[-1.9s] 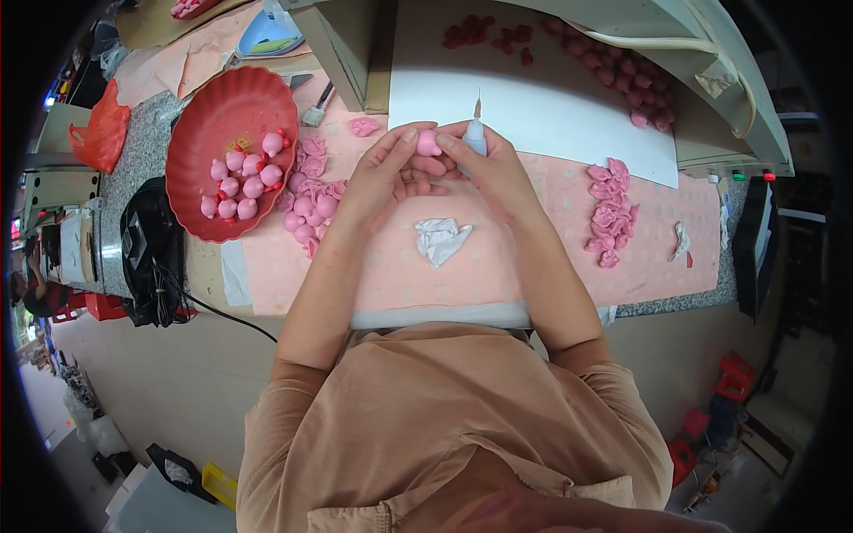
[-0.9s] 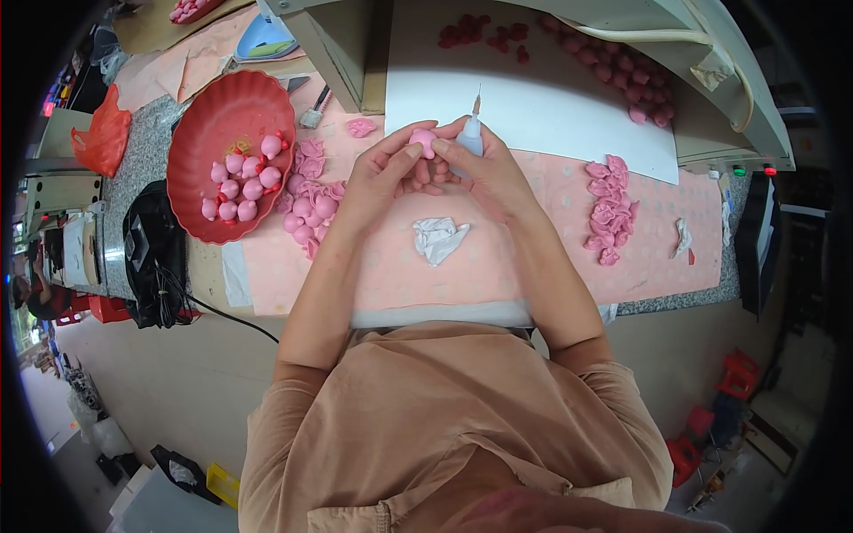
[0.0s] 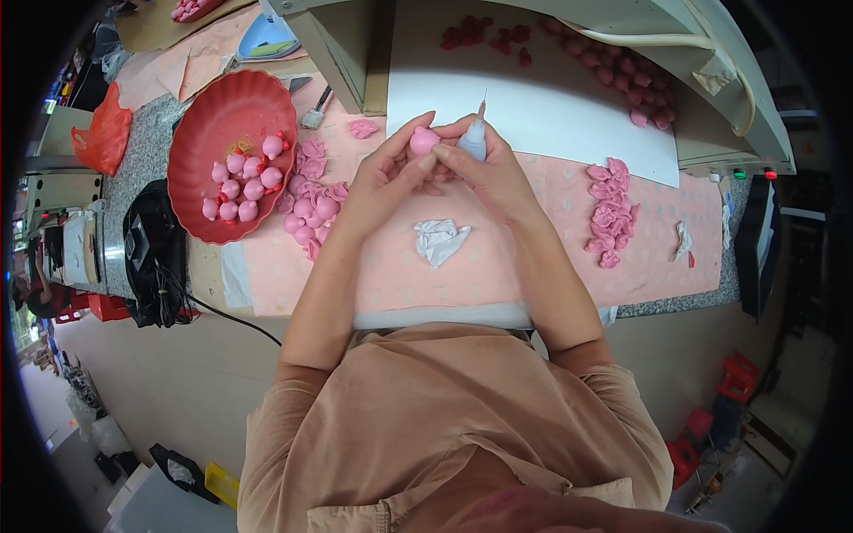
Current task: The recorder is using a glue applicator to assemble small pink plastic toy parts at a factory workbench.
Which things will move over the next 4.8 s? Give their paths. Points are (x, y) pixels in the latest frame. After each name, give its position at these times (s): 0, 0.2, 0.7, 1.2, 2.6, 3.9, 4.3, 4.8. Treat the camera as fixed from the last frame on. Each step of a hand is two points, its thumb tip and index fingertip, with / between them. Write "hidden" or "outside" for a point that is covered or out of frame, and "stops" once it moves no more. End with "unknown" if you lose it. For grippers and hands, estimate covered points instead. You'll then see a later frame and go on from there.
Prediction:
round pink toy with red tip: (424, 141) (419, 146) (428, 157) (433, 156) (435, 156) (436, 157) (435, 156) (419, 146)
needle-tip glue bottle: (473, 140) (472, 140) (508, 162) (502, 171) (502, 182) (503, 182) (502, 181) (497, 218)
left hand: (431, 161)/(433, 121) (438, 170)/(428, 120) (436, 175)/(434, 130) (443, 174)/(438, 138) (446, 173)/(437, 139) (450, 173)/(439, 141) (450, 172)/(440, 140) (437, 160)/(423, 128)
right hand: (442, 147)/(440, 139) (443, 146)/(439, 139) (479, 165)/(477, 151) (487, 182)/(496, 165) (486, 186)/(503, 175) (492, 184)/(504, 177) (488, 185)/(502, 176) (471, 227)/(476, 210)

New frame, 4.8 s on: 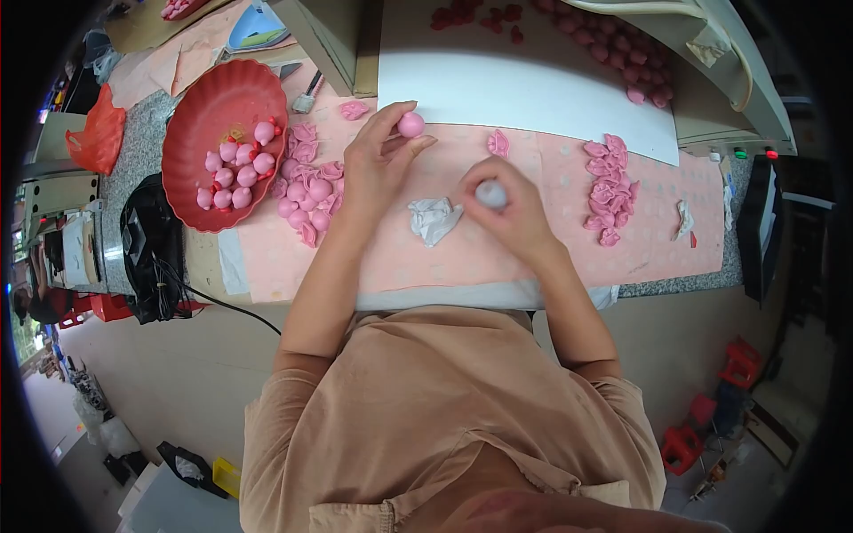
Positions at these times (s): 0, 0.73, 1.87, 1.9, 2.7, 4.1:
round pink toy with red tip: (411, 125) (432, 142) (454, 158) (455, 159) (445, 143) (384, 206)
needle-tip glue bottle: (492, 195) (481, 139) (496, 147) (496, 147) (505, 146) (459, 125)
crumpled white tissue: (433, 220) (443, 132) (468, 147) (469, 147) (468, 248) (468, 248)
left hand: (429, 139)/(414, 107) (445, 158)/(432, 117) (463, 177)/(458, 139) (463, 177)/(458, 140) (454, 164)/(450, 117) (367, 215)/(384, 179)
right hand: (465, 204)/(470, 187) (443, 134)/(451, 129) (468, 144)/(476, 137) (468, 147)/(475, 139) (477, 146)/(468, 128) (420, 141)/(421, 137)

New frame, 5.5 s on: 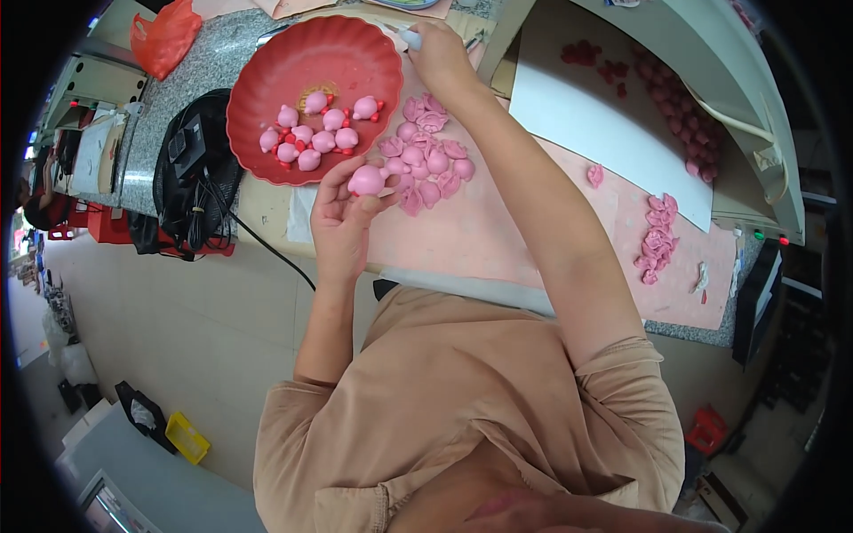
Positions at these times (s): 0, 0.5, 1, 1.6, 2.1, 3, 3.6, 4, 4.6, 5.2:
round pink toy with red tip: (367, 181) (456, 177) (537, 169) (513, 168) (515, 174) stops
needle-tip glue bottle: (412, 39) (534, 150) (579, 218) (584, 189) (567, 189) stops
small blade with red grip: hidden (507, 128) (562, 205) (547, 180) (525, 185) (523, 187) (526, 188) (524, 193) (520, 197) (526, 191)
left hand: (372, 194)/(360, 160) (462, 194)/(449, 155) (534, 173)/(539, 155) (507, 144)/(526, 153) (513, 145)/(528, 160) (514, 151)/(528, 162) stops
right hand: (418, 50)/(418, 41) (522, 149)/(522, 123) (571, 219)/(577, 206) (564, 185)/(556, 175) (544, 185)/(534, 179) stops

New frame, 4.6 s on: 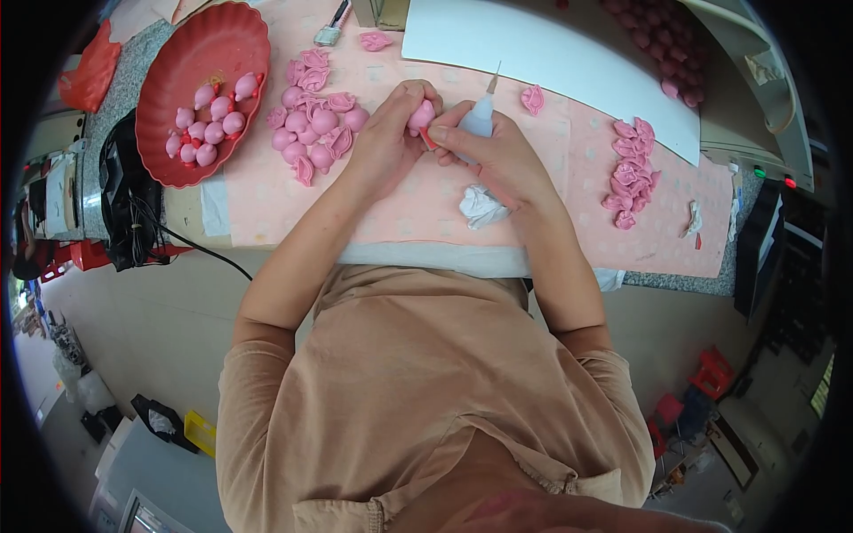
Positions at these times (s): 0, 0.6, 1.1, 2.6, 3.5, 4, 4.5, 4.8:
needle-tip glue bottle: (476, 121) (482, 115) (483, 113) (482, 113) (492, 114) (512, 120) (527, 114) (525, 115)
small blade with red grip: (428, 137) (434, 128) (434, 125) (433, 129) (435, 125) (462, 128) (475, 116) (473, 118)
left hand: (414, 90)/(433, 95) (413, 91)/(433, 97) (413, 92)/(434, 96) (416, 91)/(435, 101) (408, 80)/(435, 91) (425, 99)/(433, 85) (407, 87)/(423, 103) (397, 76)/(417, 98)
right hand: (445, 120)/(440, 120) (447, 116)/(441, 116) (445, 118)/(440, 118) (445, 116)/(441, 118) (452, 120)/(450, 120) (473, 126)/(472, 125) (489, 115)/(489, 108) (488, 118)/(487, 111)

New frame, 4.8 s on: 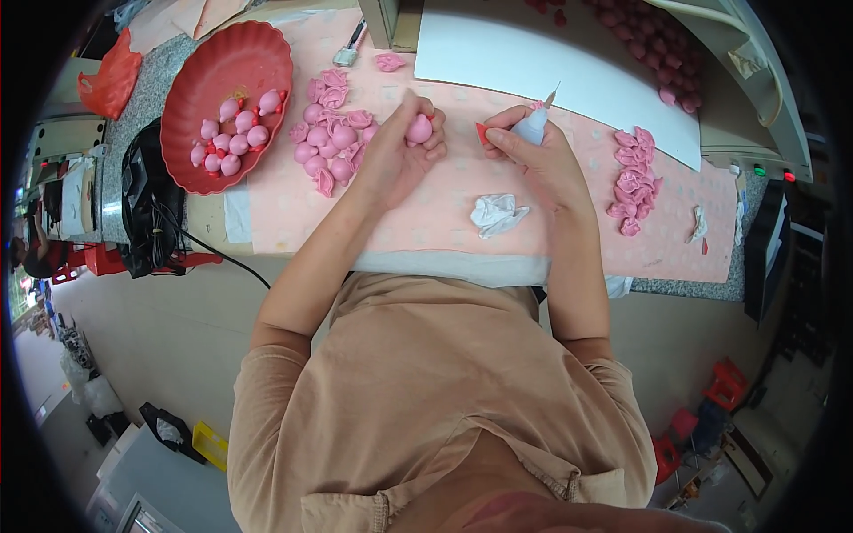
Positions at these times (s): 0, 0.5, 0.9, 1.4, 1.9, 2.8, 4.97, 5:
needle-tip glue bottle: (529, 129) (526, 161) (554, 170) (569, 158) (591, 128) (585, 20) (515, 109) (512, 108)
small blade with red grip: (481, 133) (488, 168) (522, 172) hidden hidden (485, 132) stops
ruffled pink plastic part: (538, 107) (538, 107) (538, 107) (538, 107) (516, 99) (478, 104) hidden hidden
left hand: (411, 95)/(429, 116) (268, 90)/(282, 92) (538, 448)/(585, 444) (511, 248)/(542, 231) (513, 107)/(522, 90) (472, 103)/(489, 87) (467, 95)/(459, 97) (467, 94)/(458, 96)
right hand: (495, 133)/(494, 126) (496, 162)/(493, 146) (524, 163)/(525, 151) (539, 153)/(542, 150) (569, 128)/(568, 122) (566, 21)/(570, 5) (476, 106)/(469, 99) (476, 106)/(470, 99)

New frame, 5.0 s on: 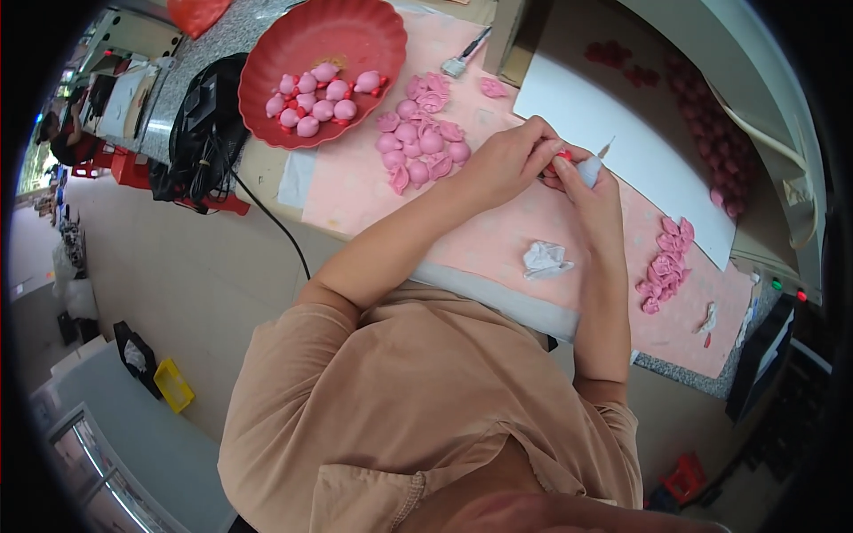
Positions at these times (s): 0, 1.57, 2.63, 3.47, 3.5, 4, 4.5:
needle-tip glue bottle: (588, 171) (579, 178) (637, 176) (627, 171) (627, 171) (632, 172) (634, 174)
small red plastic part: (564, 156) hidden (544, 144) stops
left hand: (556, 146)/(546, 144) (558, 158)/(563, 132) (538, 129)/(562, 142) (541, 132)/(566, 148) (541, 132)/(565, 148) unknown
right hand: (559, 158)/(553, 149) (577, 156)/(556, 147) (624, 167)/(631, 172) stops

